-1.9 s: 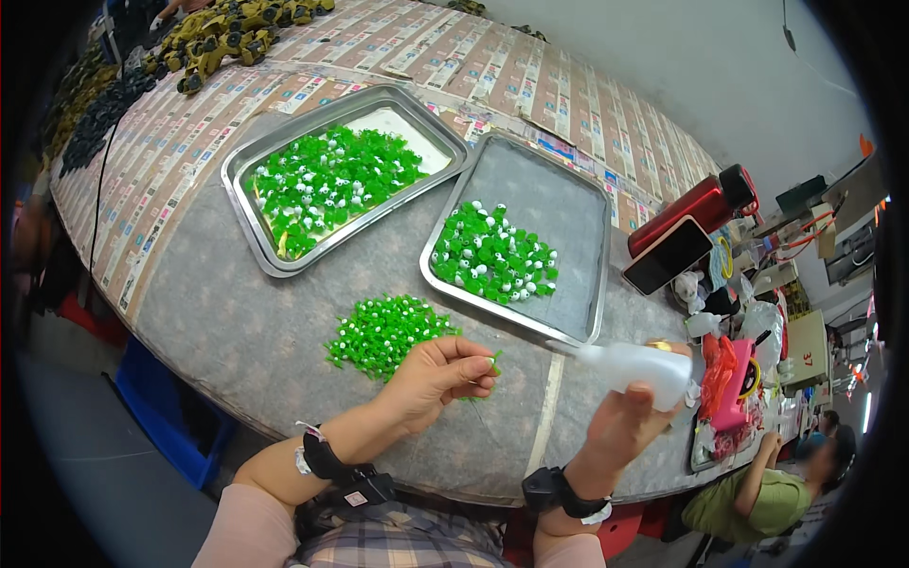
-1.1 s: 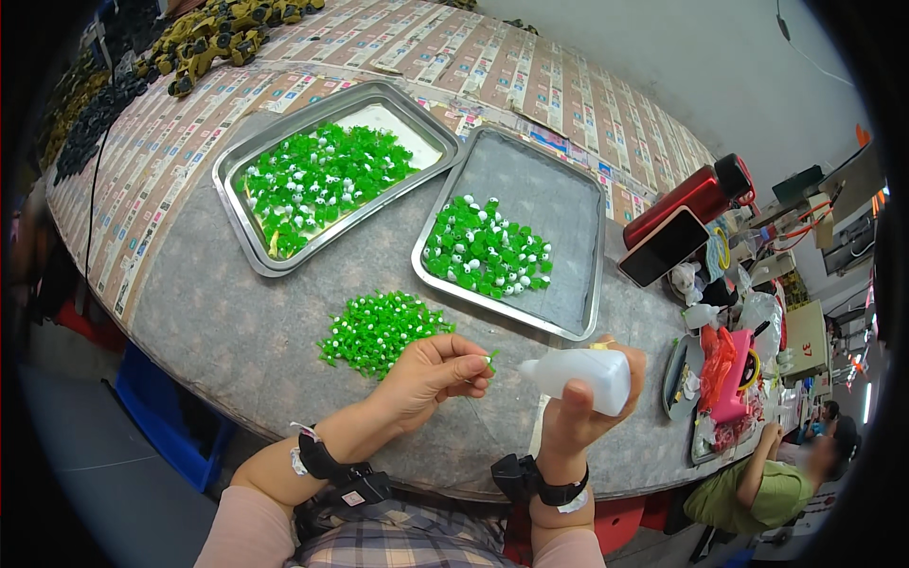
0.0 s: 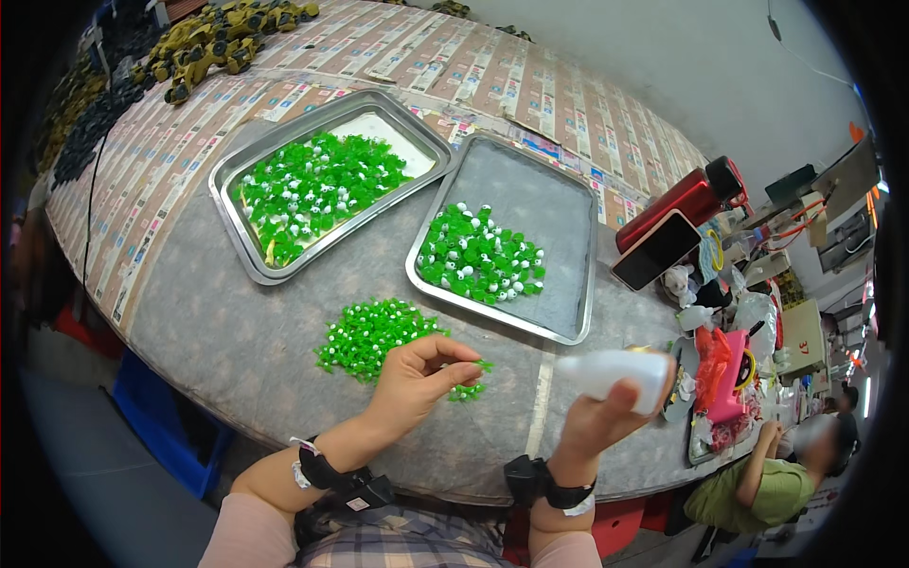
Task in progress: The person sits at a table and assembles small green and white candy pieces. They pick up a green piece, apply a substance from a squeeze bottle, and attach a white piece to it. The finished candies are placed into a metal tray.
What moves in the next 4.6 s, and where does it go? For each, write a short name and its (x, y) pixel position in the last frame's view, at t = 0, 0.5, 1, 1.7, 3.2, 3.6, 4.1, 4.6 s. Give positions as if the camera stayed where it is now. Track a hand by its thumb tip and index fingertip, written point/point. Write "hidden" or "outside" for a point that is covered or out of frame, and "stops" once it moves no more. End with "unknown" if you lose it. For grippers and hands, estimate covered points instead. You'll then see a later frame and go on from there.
translucent squeeze bottle: (622, 378) (627, 353) (629, 357) (629, 357) (629, 357) (629, 357) (629, 357) (635, 354)
white and green ball piece: hidden (539, 290) (544, 286) (492, 364) (489, 364) hidden hidden hidden
small green piece: hidden hidden hidden hidden hidden (473, 386) (493, 371) (467, 350)
right hand: (630, 377)/(642, 354) (624, 353)/(641, 337) (550, 293)/(554, 280) (496, 372)/(494, 347) (491, 368)/(485, 348) (487, 390)/(494, 378) (502, 379)/(510, 369) (613, 351)/(624, 344)

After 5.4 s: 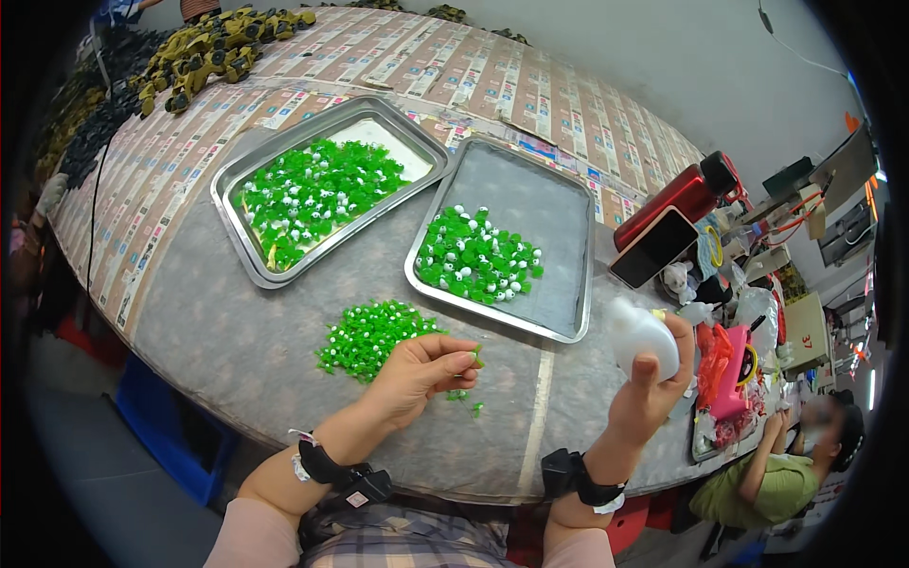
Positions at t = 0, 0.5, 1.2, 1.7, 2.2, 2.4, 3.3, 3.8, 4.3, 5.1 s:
translucent squeeze bottle: (643, 342) (576, 376) (578, 371) (579, 376) (568, 373) (648, 332) (626, 353) stops
white and green ball piece: hidden hidden hidden hidden hidden hidden (529, 284) (489, 364) (490, 354) (484, 357)
right hand: (636, 356)/(654, 321) (539, 394)/(590, 348) (549, 382)/(593, 343) (559, 393)/(595, 349) (560, 387)/(596, 348) (648, 338)/(656, 322) (536, 295)/(540, 279) (499, 363)/(496, 346) (497, 358)/(500, 340) (488, 366)/(493, 350)

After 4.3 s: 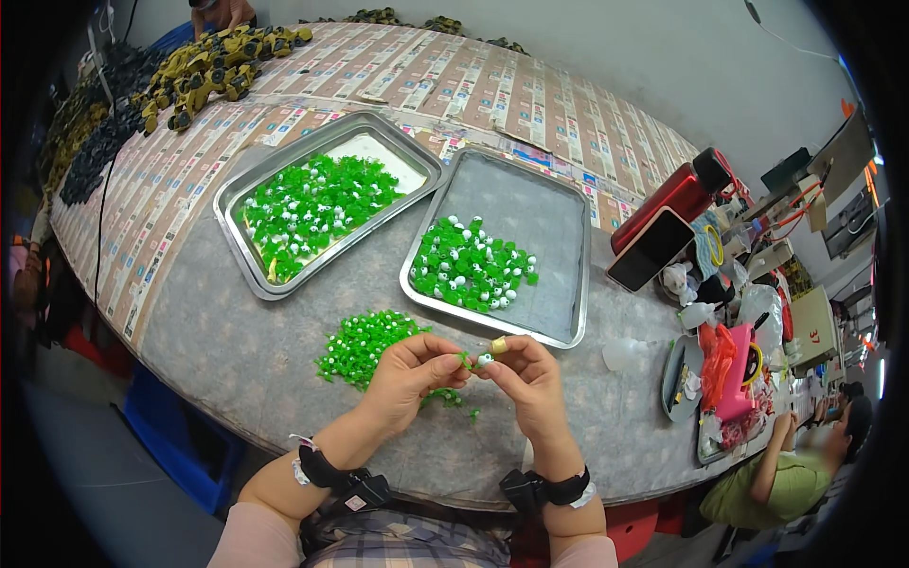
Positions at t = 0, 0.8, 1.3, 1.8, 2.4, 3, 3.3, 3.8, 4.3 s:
translucent squeeze bottle: (622, 356) (622, 356) (622, 356) (622, 356) (622, 356) (622, 356) (622, 356) (622, 356) (640, 352)
small green piece: hidden hidden hidden hidden hidden (486, 386) (485, 373) (459, 358) (468, 368)
left hand: (453, 358)/(455, 353) (458, 362)/(460, 358) (462, 370)/(464, 365) (463, 379)/(459, 372) (462, 372)/(459, 367) (440, 338)/(449, 318) (475, 379)/(487, 361) (452, 361)/(462, 351) (457, 369)/(462, 364)
right hand: (492, 364)/(494, 347) (483, 373)/(488, 356) (487, 371)/(484, 353) (485, 371)/(476, 357) (489, 365)/(479, 354) (489, 386)/(497, 383) (493, 372)/(499, 370) (661, 340)/(674, 331) (630, 366)/(651, 335)

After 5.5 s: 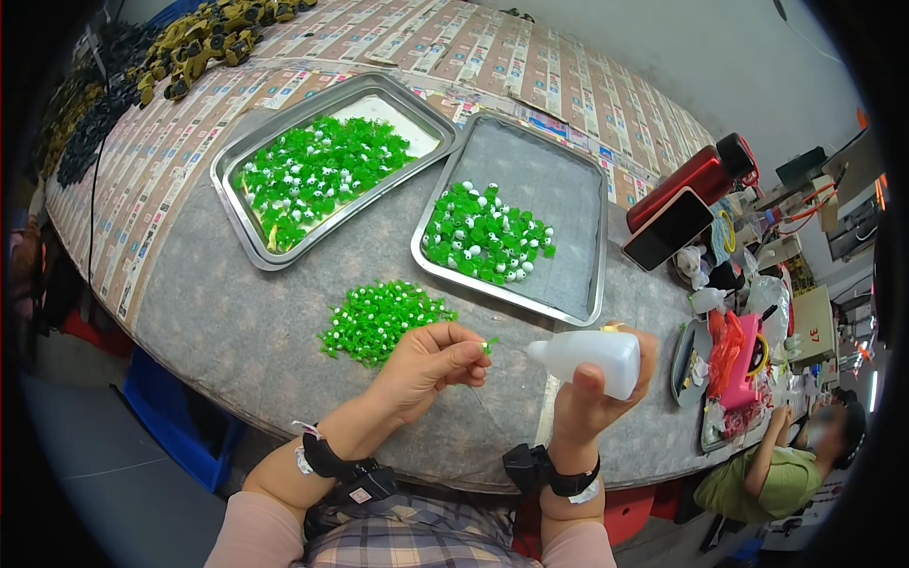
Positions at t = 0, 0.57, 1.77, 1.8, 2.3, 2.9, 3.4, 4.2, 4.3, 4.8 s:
translucent squeeze bottle: (592, 361) (591, 364) hidden hidden (640, 345) stops
white and green ball piece: hidden hidden (548, 251) (552, 253) (515, 337) (496, 351) (502, 346) (496, 356) (495, 355) hidden
left hand: (473, 346)/(476, 345) (476, 350)/(477, 339) (469, 338)/(470, 330) (473, 338)/(475, 330) (473, 349)/(479, 342) (475, 352)/(478, 344) (473, 346)/(475, 338) (484, 366)/(480, 356) (482, 365)/(477, 357) (353, 204)/(366, 204)
right hand: (578, 375)/(611, 337) (595, 380)/(606, 343) (565, 259)/(581, 250) (559, 256)/(578, 248) (521, 345)/(523, 320) (504, 358)/(504, 338) (508, 355)/(512, 336) (504, 359)/(492, 341) (503, 358)/(492, 341) (470, 386)/(484, 370)

